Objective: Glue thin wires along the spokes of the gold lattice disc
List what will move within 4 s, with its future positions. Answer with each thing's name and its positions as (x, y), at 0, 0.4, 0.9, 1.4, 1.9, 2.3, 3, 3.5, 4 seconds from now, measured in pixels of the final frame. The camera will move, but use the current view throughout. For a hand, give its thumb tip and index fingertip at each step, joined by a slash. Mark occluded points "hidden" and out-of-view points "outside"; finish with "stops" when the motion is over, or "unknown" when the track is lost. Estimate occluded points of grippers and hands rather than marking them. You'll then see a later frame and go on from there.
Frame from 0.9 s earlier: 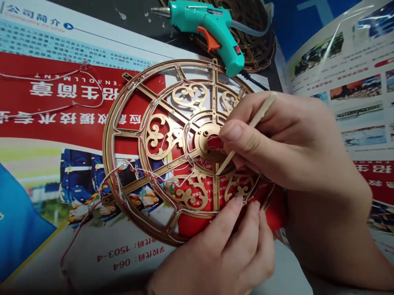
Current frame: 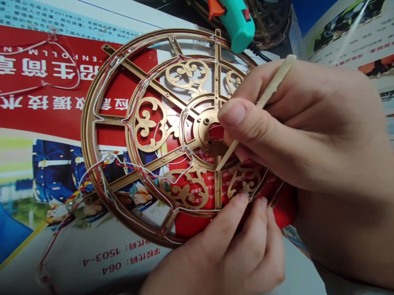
thin wooden stick: (255, 112) hidden hidden hidden hidden hidden (245, 137) (276, 103) (258, 111)
left hand: (251, 263)/(274, 228) (250, 262)/(271, 226) (247, 265)/(269, 228) (244, 266)/(270, 229) (241, 273)/(267, 230) (243, 268)/(266, 230) (243, 265)/(267, 231) (242, 261)/(271, 229) (245, 251)/(271, 227)

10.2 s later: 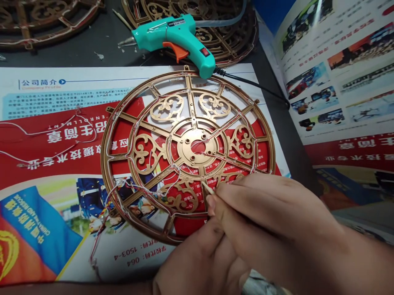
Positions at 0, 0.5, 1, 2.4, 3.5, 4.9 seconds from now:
thin wooden stick: (211, 192) hidden (224, 148) (207, 158) (207, 163) (206, 164)
right hand: (227, 192)/(236, 225) (300, 143)/(260, 156) (214, 176)/(234, 177) (202, 175)/(224, 175) (202, 181)/(221, 182) (208, 176)/(227, 187)

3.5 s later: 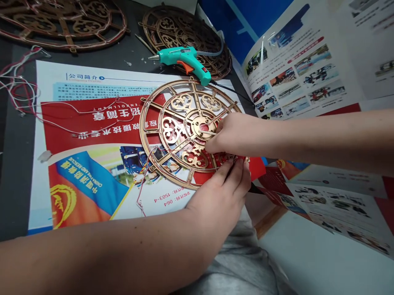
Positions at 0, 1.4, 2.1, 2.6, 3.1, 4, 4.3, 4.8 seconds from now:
thin wooden stick: (212, 134) (212, 135) (236, 153) (227, 159) (225, 162) (233, 155) (239, 149) (247, 128)
left hand: (231, 202)/(248, 177) (234, 199)/(250, 177) (236, 203)/(250, 183) (241, 205)/(251, 183) (242, 204)/(253, 182) (243, 206)/(254, 185) stops
right hand: (208, 150)/(223, 144) (212, 146)/(227, 144) (220, 148)/(213, 150) (217, 146)/(211, 154) (214, 149)/(212, 155) (219, 142)/(220, 148) (221, 143)/(219, 145) (228, 134)/(232, 135)

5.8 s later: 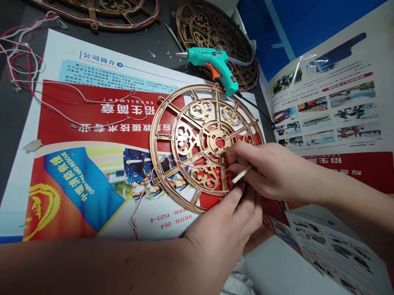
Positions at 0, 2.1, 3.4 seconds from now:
thin wooden stick: (241, 175) (328, 124) (259, 139)
left hand: (240, 239)/(259, 213) (252, 222)/(255, 205) (257, 235)/(260, 214)
right hand: (243, 169)/(235, 166) (290, 116)/(274, 123) (242, 157)/(251, 152)

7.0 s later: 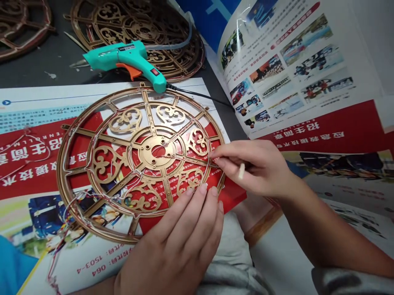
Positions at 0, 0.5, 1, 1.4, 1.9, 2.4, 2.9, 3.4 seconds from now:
thin wooden stick: (242, 170) (230, 185) (229, 190) (231, 191) (233, 195) (236, 190) (235, 192) (250, 176)
left hand: (204, 246)/(222, 208) (204, 241)/(221, 207) (207, 236)/(221, 206) (209, 232)/(219, 205) (210, 233)/(222, 209) (208, 230)/(220, 207) (208, 228)/(219, 207) (207, 233)/(220, 209)
right hand: (219, 162)/(208, 161) (224, 169)/(209, 168) (220, 174)/(211, 172) (220, 175)/(210, 173) (223, 179)/(209, 173) (224, 171)/(213, 166) (222, 173)/(211, 167) (228, 159)/(220, 155)

